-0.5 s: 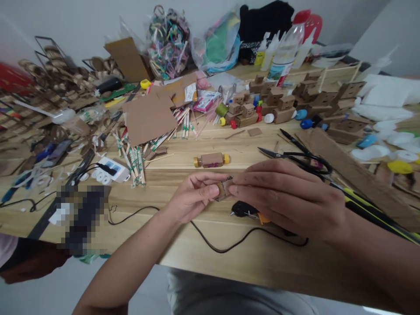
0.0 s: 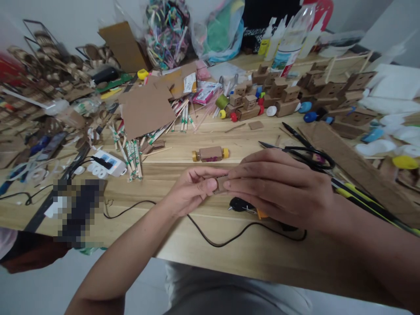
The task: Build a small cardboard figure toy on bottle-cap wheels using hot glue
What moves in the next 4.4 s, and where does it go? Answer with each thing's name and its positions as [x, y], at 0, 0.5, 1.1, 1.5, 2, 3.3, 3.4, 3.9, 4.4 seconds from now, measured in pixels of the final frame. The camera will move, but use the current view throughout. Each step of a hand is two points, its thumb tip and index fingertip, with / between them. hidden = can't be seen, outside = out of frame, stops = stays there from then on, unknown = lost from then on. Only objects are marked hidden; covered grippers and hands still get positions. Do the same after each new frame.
left hand: [220, 183]/[225, 174] [228, 190]/[227, 174] [231, 190]/[228, 177] [229, 191]/[229, 177] [228, 195]/[234, 176] [223, 188]/[226, 174] [223, 189]/[228, 175] [223, 191]/[231, 176] [224, 193]/[232, 179]
right hand: [235, 186]/[223, 193] [234, 186]/[222, 192] [230, 188]/[225, 194] [231, 182]/[223, 164] [227, 185]/[221, 169] [225, 187]/[223, 164] [224, 188]/[222, 164] [225, 187]/[223, 168] [226, 187]/[225, 172]

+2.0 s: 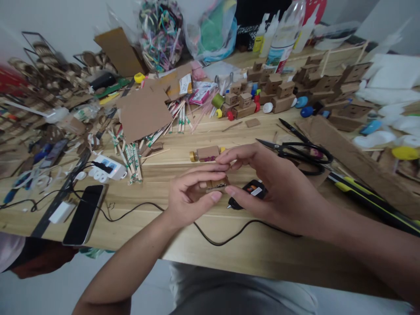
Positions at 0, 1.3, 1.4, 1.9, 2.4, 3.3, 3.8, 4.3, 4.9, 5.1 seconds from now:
small folded cardboard box piece: [216, 183] [211, 178] [212, 179] [214, 183] [215, 184] [214, 184] [215, 182] [206, 173] [204, 168] [200, 162]
left hand: [224, 194]/[229, 175] [219, 187]/[222, 173] [219, 188]/[223, 174] [220, 190]/[227, 175] [221, 192]/[228, 178] [220, 191]/[227, 177] [221, 191]/[228, 178] [210, 179]/[212, 170] [203, 168]/[200, 162] [196, 159]/[197, 156]
right hand: [223, 184]/[215, 169] [221, 186]/[218, 164] [221, 187]/[217, 164] [221, 186]/[218, 168] [223, 187]/[221, 172] [222, 186]/[224, 175] [220, 191]/[224, 173] [229, 161]/[230, 153] [258, 114]/[271, 108] [325, 55]/[340, 53]

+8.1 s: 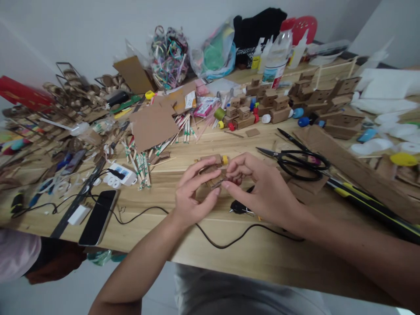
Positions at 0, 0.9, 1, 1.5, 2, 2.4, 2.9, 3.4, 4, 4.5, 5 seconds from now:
small folded cardboard box piece: [215, 179] [213, 180] [211, 179] [207, 177] [207, 176] [209, 175] [216, 182] [216, 181] [219, 178] stops
left hand: [218, 187]/[223, 170] [214, 183]/[219, 170] [211, 180]/[216, 169] [208, 178]/[213, 168] [209, 180]/[213, 168] [211, 182]/[215, 171] [217, 189]/[223, 178] [219, 193]/[220, 171] [219, 190]/[215, 167] [221, 191]/[211, 170] [221, 191]/[213, 171]
right hand: [223, 181]/[230, 175] [222, 180]/[230, 175] [223, 176]/[228, 175] [223, 163]/[230, 167] [240, 141]/[266, 172] [221, 180]/[215, 166] [212, 193]/[212, 176] [219, 190]/[215, 179] [223, 186]/[215, 174] stops

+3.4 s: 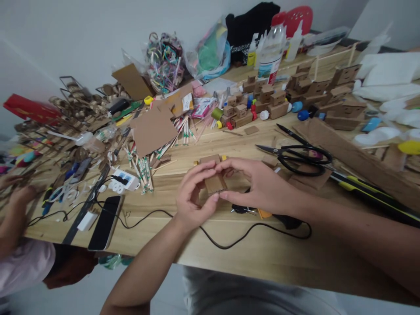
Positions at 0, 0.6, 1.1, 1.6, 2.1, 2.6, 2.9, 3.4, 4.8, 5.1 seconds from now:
black hot glue gun: [248, 208] [248, 208] [248, 208] [248, 208] [248, 208] [259, 199] [254, 196] [284, 210] [267, 215] [265, 215]
small folded cardboard box piece: [214, 182] [217, 179] [217, 180] [218, 180] [207, 173] [205, 172] [204, 171] [208, 178] stops
left hand: [218, 194]/[217, 172] [218, 191]/[212, 168] [219, 192]/[208, 171] [220, 192]/[210, 172] [209, 184]/[198, 166] [208, 183]/[195, 166] [207, 182]/[196, 165] [212, 189]/[201, 172] [212, 192]/[205, 177] [211, 191]/[206, 176]
right hand: [218, 191]/[213, 180] [221, 186]/[213, 176] [221, 187]/[213, 175] [222, 187]/[212, 174] [234, 162]/[228, 149] [263, 211]/[274, 216] [262, 210]/[263, 210] [257, 231]/[249, 235] [252, 232]/[248, 238] [252, 231]/[246, 239]

